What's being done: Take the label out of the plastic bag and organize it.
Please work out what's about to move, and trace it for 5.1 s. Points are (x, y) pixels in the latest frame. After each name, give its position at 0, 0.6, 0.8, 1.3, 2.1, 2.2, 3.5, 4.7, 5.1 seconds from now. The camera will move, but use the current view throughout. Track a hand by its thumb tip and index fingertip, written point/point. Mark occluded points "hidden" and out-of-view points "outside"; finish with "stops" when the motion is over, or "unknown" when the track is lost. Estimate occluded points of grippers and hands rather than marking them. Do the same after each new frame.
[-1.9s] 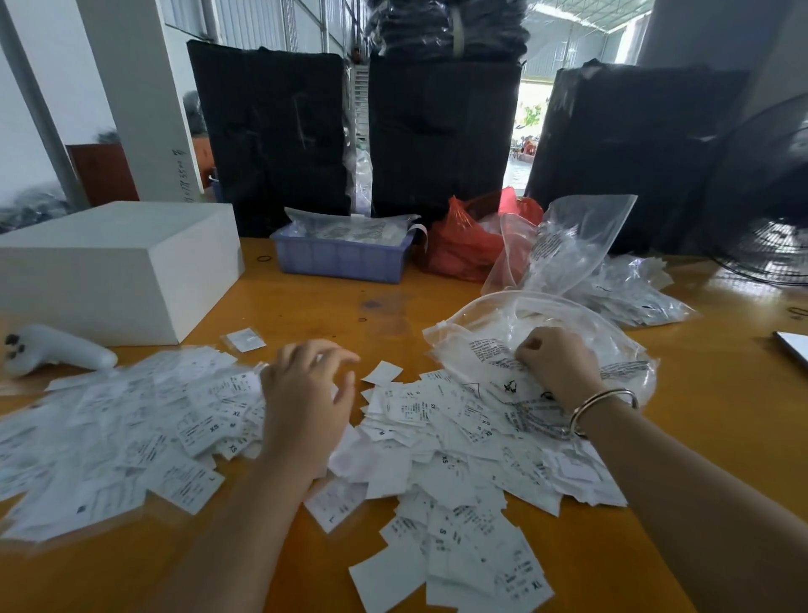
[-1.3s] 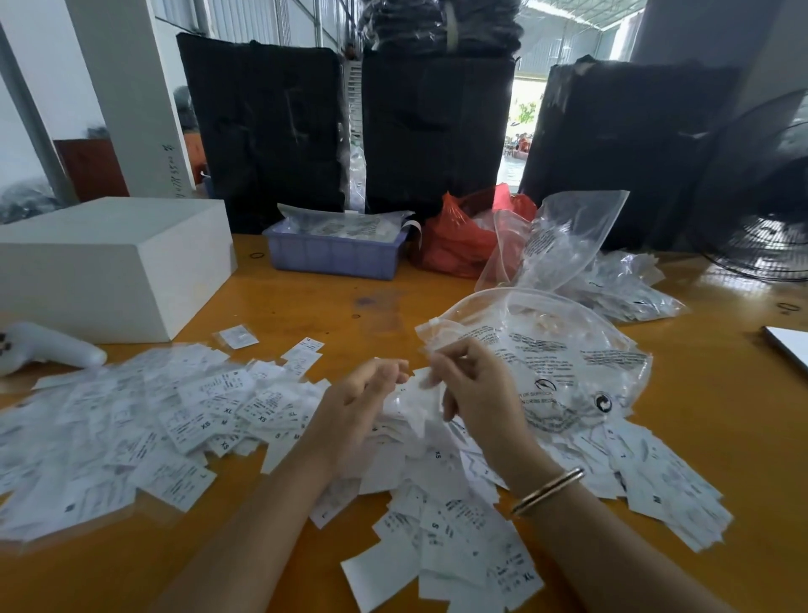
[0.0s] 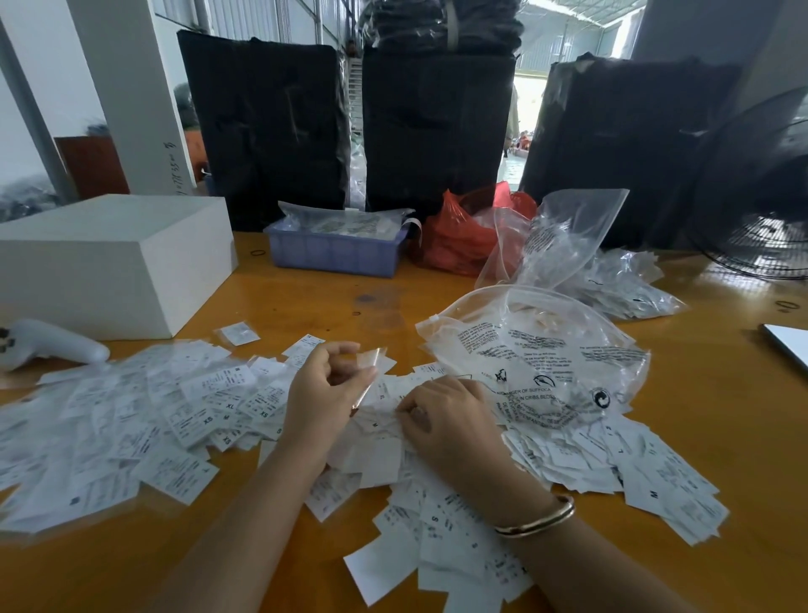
small clear plastic pouch: (364, 367) (373, 362) (388, 370) (406, 373) (393, 360) (384, 358) (370, 367) (393, 394) (394, 391)
white printed label: hidden (425, 385) (442, 369) (425, 375) (452, 368) (451, 370) (429, 367) (394, 394) (395, 393)
left hand: (373, 363)/(360, 347) (374, 358)/(375, 334) (403, 366)/(391, 339) (415, 385)/(406, 355) (397, 365)/(390, 367) (382, 356)/(376, 358) (381, 359)/(389, 355) (416, 390)/(409, 363) (398, 381)/(395, 354)
right hand: (399, 404)/(398, 407) (444, 374)/(417, 370) (454, 367)/(434, 344) (419, 366)/(416, 368) (448, 365)/(443, 353) (444, 364)/(437, 361) (430, 368)/(425, 372) (406, 386)/(402, 393) (427, 378)/(426, 354)

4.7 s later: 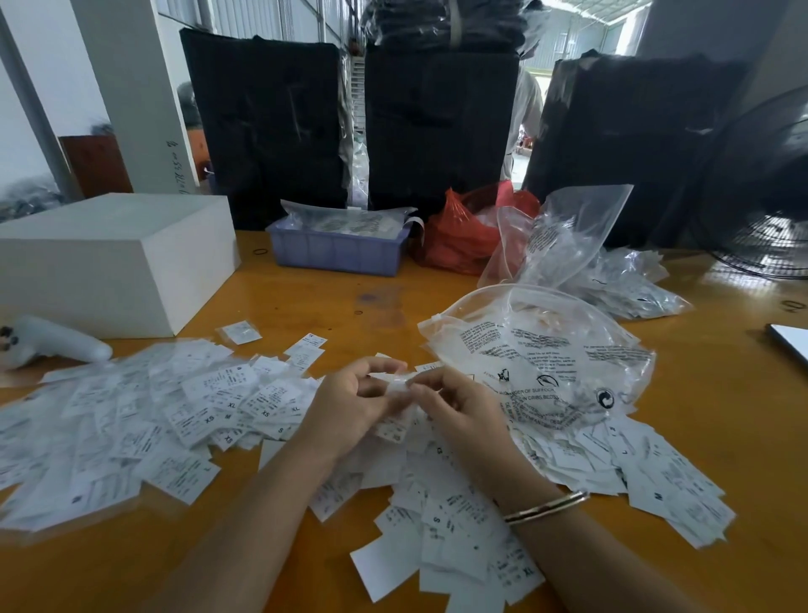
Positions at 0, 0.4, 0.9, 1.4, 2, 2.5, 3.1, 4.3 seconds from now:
small clear plastic pouch: hidden hidden hidden hidden (460, 313) (410, 404) (392, 399) (392, 371)
left hand: (418, 390)/(411, 363) (400, 381)/(397, 354) (274, 386)/(283, 357) (337, 378)/(354, 368) (380, 370)/(393, 358) (398, 399)/(409, 384) (391, 379)/(410, 382) (394, 368)/(384, 370)
right hand: (408, 386)/(404, 393) (429, 378)/(428, 354) (540, 313)/(518, 299) (522, 350)/(518, 352) (465, 322)/(473, 318) (429, 389)/(413, 386) (416, 412)/(406, 421) (458, 377)/(442, 369)

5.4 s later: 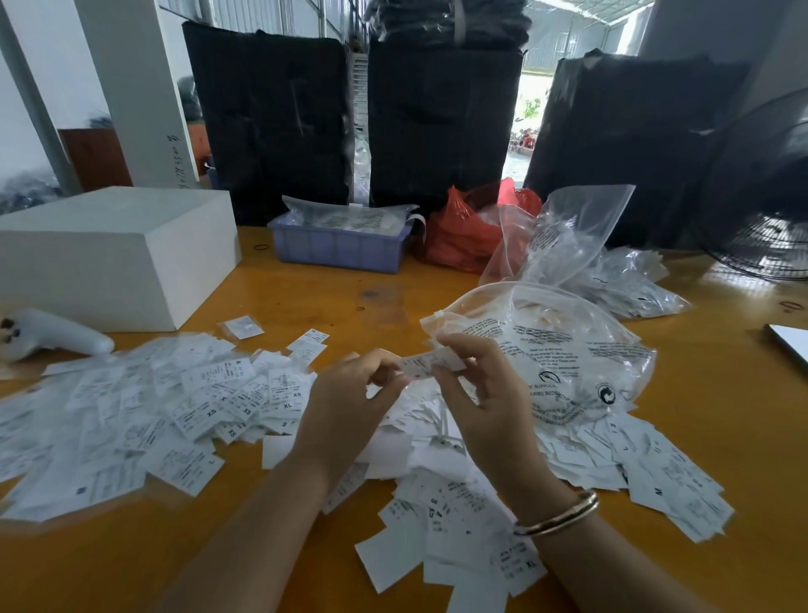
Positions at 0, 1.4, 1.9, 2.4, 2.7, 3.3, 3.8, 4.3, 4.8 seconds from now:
small clear plastic pouch: (404, 370) (405, 388) (407, 388) hidden hidden hidden hidden hidden hidden
white printed label: (431, 363) (405, 390) (407, 391) hidden hidden hidden hidden hidden hidden
small clear plastic pouch: hidden hidden hidden hidden hidden hidden (460, 287) (374, 355) (375, 359)
left hand: (407, 371)/(407, 373) (410, 362)/(415, 350) (396, 372)/(406, 350) (275, 364)/(295, 346) (278, 377)/(295, 369) (369, 379)/(393, 378) (391, 364)/(409, 365) (369, 343)/(378, 355) (387, 355)/(387, 354)
right hand: (435, 366)/(440, 334) (419, 374)/(410, 371) (425, 377)/(414, 371) (525, 347)/(538, 355) (530, 342)/(523, 350) (536, 344)/(528, 351) (486, 291)/(487, 291) (417, 372)/(406, 358) (426, 390)/(396, 378)

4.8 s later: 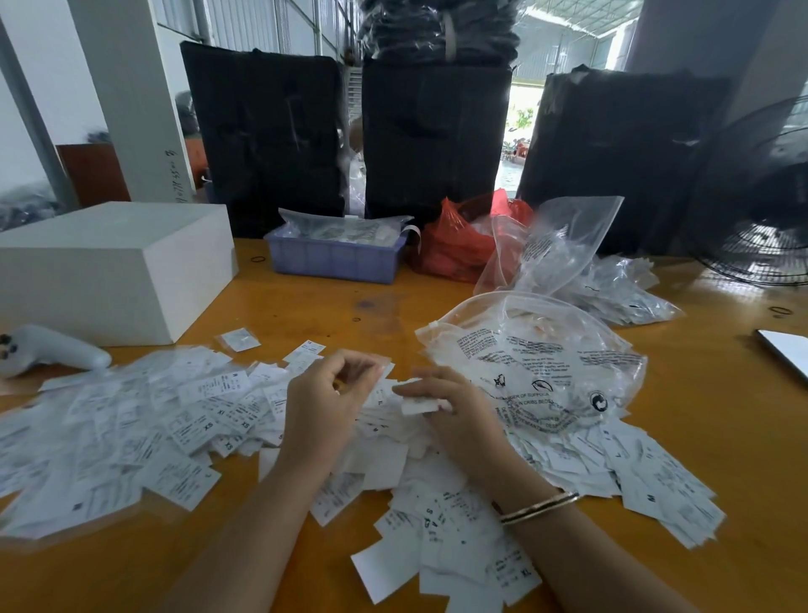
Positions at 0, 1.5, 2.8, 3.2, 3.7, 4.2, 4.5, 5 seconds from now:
small clear plastic pouch: (370, 370) (394, 389) (400, 397) (409, 394) (412, 400) (398, 405) (402, 402) (308, 390)
white printed label: (425, 404) (443, 363) (425, 383) (429, 384) (421, 399) (398, 405) (402, 402) (310, 391)
left hand: (381, 366)/(381, 365) (413, 394)/(405, 394) (420, 403)/(416, 401) (418, 398)/(418, 394) (417, 399)/(418, 392) (409, 382)/(411, 383) (406, 386)/(416, 380) (297, 363)/(287, 347)
right hand: (421, 400)/(391, 388) (448, 368)/(449, 334) (430, 390)/(426, 354) (427, 384)/(430, 344) (433, 393)/(422, 383) (411, 400)/(399, 391) (418, 396)/(412, 389) (532, 310)/(515, 300)

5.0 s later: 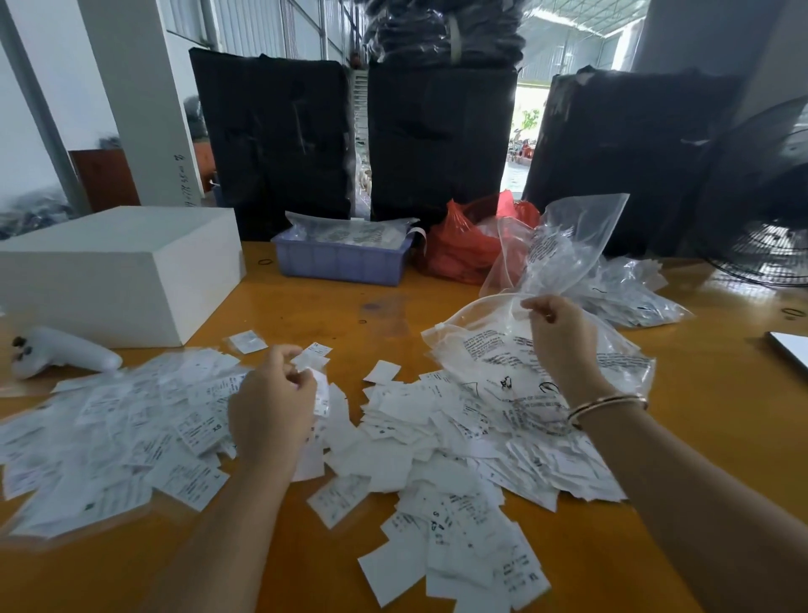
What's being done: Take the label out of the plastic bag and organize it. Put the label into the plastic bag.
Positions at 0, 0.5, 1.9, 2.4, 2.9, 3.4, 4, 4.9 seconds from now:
small clear plastic pouch: hidden hidden (409, 397) (379, 361) (379, 368) (394, 381) (391, 383) (400, 376)
white printed label: hidden hidden hidden (419, 400) (433, 381) (425, 387) (430, 385) (453, 372)
left hand: (304, 366)/(294, 349) (359, 381)/(371, 367) (411, 384)/(401, 385) (376, 367)/(375, 373) (378, 361)/(376, 365) (397, 373)/(393, 358) (394, 376)/(390, 351) (388, 371)/(392, 367)
right hand: (539, 312)/(521, 302) (530, 360)/(527, 367) (419, 378)/(422, 385) (411, 406)/(405, 383) (438, 391)/(429, 393) (405, 404)/(399, 396) (430, 385)/(422, 395) (465, 390)/(453, 380)

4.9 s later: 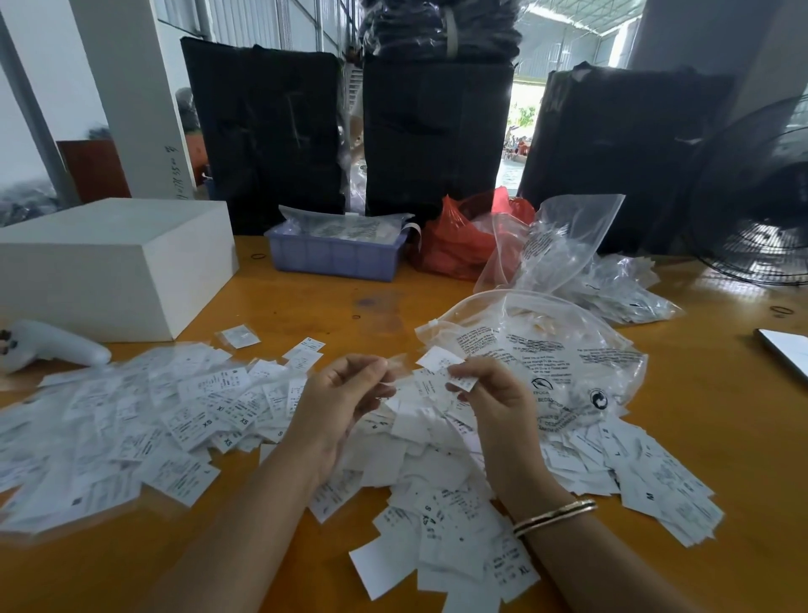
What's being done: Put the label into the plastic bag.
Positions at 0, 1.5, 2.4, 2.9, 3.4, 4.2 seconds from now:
small clear plastic pouch: (393, 370) (391, 377) (402, 393) (383, 389) (289, 377) (270, 399)
white printed label: (446, 367) (461, 371) (420, 392) (383, 389) (289, 378) (270, 400)
left hand: (381, 365)/(385, 361) (391, 370)/(393, 370) (405, 384)/(398, 365) (414, 384)/(403, 365) (272, 361)/(288, 350) (368, 394)/(393, 403)
right hand: (458, 384)/(446, 374) (434, 375)/(441, 380) (423, 388)/(427, 399) (403, 399)/(403, 394) (474, 355)/(462, 342) (521, 351)/(517, 358)

